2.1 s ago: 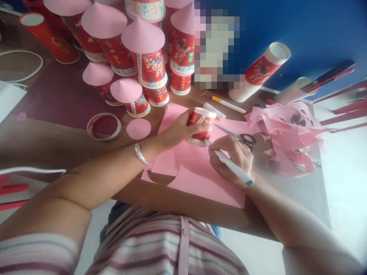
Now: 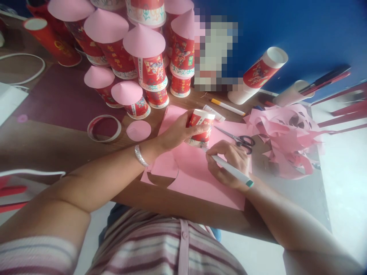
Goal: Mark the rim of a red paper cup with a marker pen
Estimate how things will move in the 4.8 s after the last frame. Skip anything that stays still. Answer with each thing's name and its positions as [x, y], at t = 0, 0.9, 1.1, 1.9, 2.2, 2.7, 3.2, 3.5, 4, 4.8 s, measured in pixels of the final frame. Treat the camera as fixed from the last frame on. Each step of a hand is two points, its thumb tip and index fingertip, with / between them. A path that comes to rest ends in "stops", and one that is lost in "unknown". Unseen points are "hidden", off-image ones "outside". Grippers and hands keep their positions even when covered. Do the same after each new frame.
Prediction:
white marker pen with green end: [231, 170] [223, 178] [221, 178] [221, 178] [229, 170] [229, 169] [231, 169] [231, 169] [228, 167] [226, 167]
left hand: [215, 125]/[209, 121] [212, 120]/[207, 119] [209, 118]/[204, 112] [211, 124]/[204, 117] [209, 125]/[203, 115] [207, 115]/[204, 113] [210, 122]/[208, 119] stops
right hand: [211, 153]/[207, 158] [204, 159]/[201, 167] [203, 159]/[200, 167] [201, 161]/[199, 167] [209, 153]/[206, 157] [210, 152]/[206, 156] [211, 150]/[208, 156] [210, 150]/[207, 155] [211, 149]/[207, 154] [209, 148]/[204, 154]

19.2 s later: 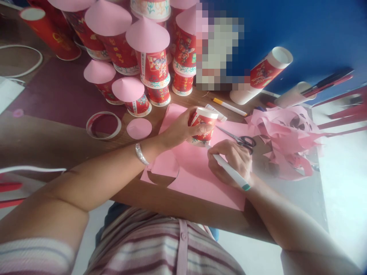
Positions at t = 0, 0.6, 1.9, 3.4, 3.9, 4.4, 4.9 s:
white marker pen with green end: [229, 169] [230, 169] [224, 176] [230, 169] stops
left hand: [216, 126]/[206, 117] [216, 126]/[206, 117] [210, 117]/[208, 112] [214, 125]/[209, 115] stops
right hand: [215, 150]/[209, 158] [214, 153]/[208, 158] [208, 159]/[204, 167] [213, 149]/[209, 154] stops

